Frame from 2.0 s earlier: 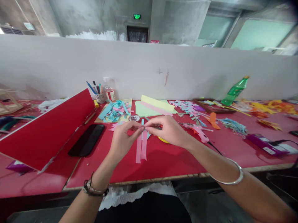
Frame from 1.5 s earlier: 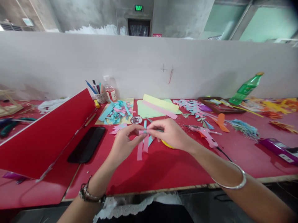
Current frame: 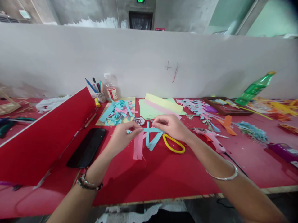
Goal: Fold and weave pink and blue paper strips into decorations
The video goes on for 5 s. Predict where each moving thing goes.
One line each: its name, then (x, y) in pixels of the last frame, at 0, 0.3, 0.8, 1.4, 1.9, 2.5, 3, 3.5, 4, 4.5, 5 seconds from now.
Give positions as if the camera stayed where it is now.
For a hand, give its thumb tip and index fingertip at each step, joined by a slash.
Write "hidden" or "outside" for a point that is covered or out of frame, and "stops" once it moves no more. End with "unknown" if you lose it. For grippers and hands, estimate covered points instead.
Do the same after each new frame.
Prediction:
pink and blue paper strip weave: (139, 136) (132, 135) (135, 138) (123, 126) (124, 126) (126, 131) (126, 132) (126, 131) (128, 132) stops
folded pink paper strip: hidden (141, 139) (140, 124) (159, 115) (156, 95) (172, 116) (165, 123) (169, 122) (165, 125) (165, 123) (163, 127)
left hand: (141, 128)/(139, 134) (133, 128)/(131, 133) (136, 133)/(135, 136) (124, 125)/(124, 126) (125, 126)/(125, 128) (128, 126)/(126, 132) (129, 127)/(127, 133) (128, 127)/(126, 133) (131, 128)/(128, 134) stops
right hand: (154, 124)/(154, 128) (157, 128)/(153, 125) (154, 124)/(153, 125) (162, 106)/(158, 106) (160, 94)/(157, 93) (172, 109)/(171, 105) (165, 116)/(164, 114) (169, 115)/(167, 113) (165, 116)/(164, 112) (164, 115)/(163, 115) (163, 118)/(162, 116)

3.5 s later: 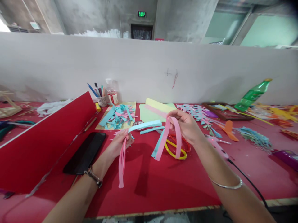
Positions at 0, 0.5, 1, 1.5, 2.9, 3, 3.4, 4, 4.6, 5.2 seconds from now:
pink and blue paper strip weave: (126, 136) (128, 136) (128, 137) (129, 138) (136, 139) (135, 139) (136, 139) (139, 141) (141, 143) (144, 145)
folded pink paper strip: (170, 126) (166, 128) (166, 127) (164, 130) (160, 141) (155, 146) (151, 140) (148, 143) (148, 150) (152, 155)
left hand: (128, 131)/(126, 137) (131, 132)/(128, 138) (131, 133)/(128, 138) (130, 133)/(129, 139) (137, 134)/(136, 136) (136, 134)/(136, 136) (135, 133)/(135, 134) (138, 135)/(139, 138) (139, 136)/(140, 139) (142, 138)/(142, 141)
right hand: (170, 119)/(168, 117) (165, 120)/(165, 117) (164, 120)/(163, 119) (163, 122)/(162, 120) (168, 122)/(157, 120) (163, 126)/(156, 120) (151, 134)/(146, 137) (146, 138)/(145, 148) (145, 140)/(146, 147) (147, 138)/(145, 143)

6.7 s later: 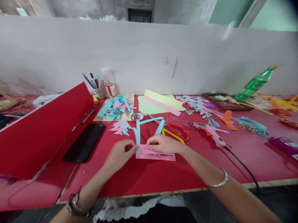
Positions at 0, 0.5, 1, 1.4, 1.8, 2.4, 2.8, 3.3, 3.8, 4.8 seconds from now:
pink and blue paper strip weave: (143, 152) (143, 164) (145, 163) (144, 164) (144, 165) (147, 163) (146, 163) (146, 163) (146, 163) (141, 161)
folded pink paper strip: (149, 148) (148, 158) (149, 158) (146, 158) (147, 159) (153, 154) (153, 157) (150, 157) (149, 157) hidden
left hand: (137, 145)/(133, 152) (135, 161)/(132, 166) (135, 176)/(143, 173) (143, 174)/(139, 172) (148, 171)/(139, 172) (139, 165)/(137, 172) (137, 164)/(136, 173) (138, 164)/(136, 172) (139, 164)/(139, 170) (142, 164)/(137, 170)
right hand: (149, 147)/(150, 152) (154, 156)/(156, 156) (154, 156)/(155, 153) (149, 174)/(147, 166) (153, 165)/(150, 167) (162, 155)/(160, 150) (166, 161)/(162, 155) (160, 163)/(157, 157) (161, 159)/(155, 159) (144, 159)/(143, 159)

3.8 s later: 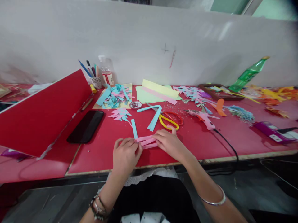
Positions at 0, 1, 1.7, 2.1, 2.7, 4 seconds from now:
pink and blue paper strip weave: (144, 143) (140, 141) (141, 143) (141, 142) stops
left hand: (138, 143)/(138, 149) (141, 144)/(136, 150) (138, 142)/(133, 150) (138, 142)/(134, 149) (138, 143)/(133, 150) (136, 141)/(131, 153)
right hand: (158, 139)/(152, 140) (142, 138)/(141, 139) (156, 136)/(154, 136) (155, 129)/(153, 124) (139, 139)/(133, 138) (158, 117)/(156, 118)

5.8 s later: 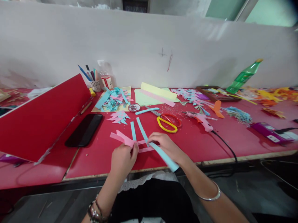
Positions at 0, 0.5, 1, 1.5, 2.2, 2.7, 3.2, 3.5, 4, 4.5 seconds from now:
pink and blue paper strip weave: (138, 145) (137, 144) (137, 144) (141, 143) (143, 145) stops
folded blue paper strip: (151, 144) (142, 151) (142, 151) (145, 160) stops
left hand: (135, 144)/(131, 155) (136, 144)/(131, 156) (136, 144)/(131, 157) (140, 150)/(139, 149) (131, 160)/(139, 154) (132, 161)/(140, 153) stops
right hand: (151, 145)/(146, 145) (144, 158)/(139, 155) (145, 157)/(141, 155) (147, 160)/(141, 157) (150, 160)/(145, 156) (147, 159)/(142, 155) (148, 158)/(141, 154) (151, 156)/(142, 153) (157, 145)/(152, 142) (160, 140)/(155, 139)

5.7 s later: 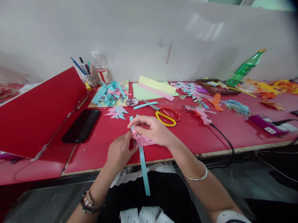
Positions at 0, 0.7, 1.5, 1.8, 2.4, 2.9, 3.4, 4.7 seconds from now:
folded blue paper strip: (142, 155) (143, 153) (141, 137) (138, 130) (138, 130) (139, 130) (139, 128) (138, 127)
left hand: (136, 142)/(132, 138) (131, 134)/(130, 140) (131, 133)/(130, 138) (130, 133)/(132, 136) (131, 134)/(132, 135) (131, 134)/(132, 135) (131, 134)/(133, 136) (134, 138)/(134, 140)
right hand: (136, 129)/(129, 129) (154, 167)/(142, 145) (143, 142)/(140, 139) (144, 142)/(143, 140) (143, 148)/(141, 146) (141, 146)/(141, 147) (141, 148)/(139, 140) (142, 147)/(139, 143)

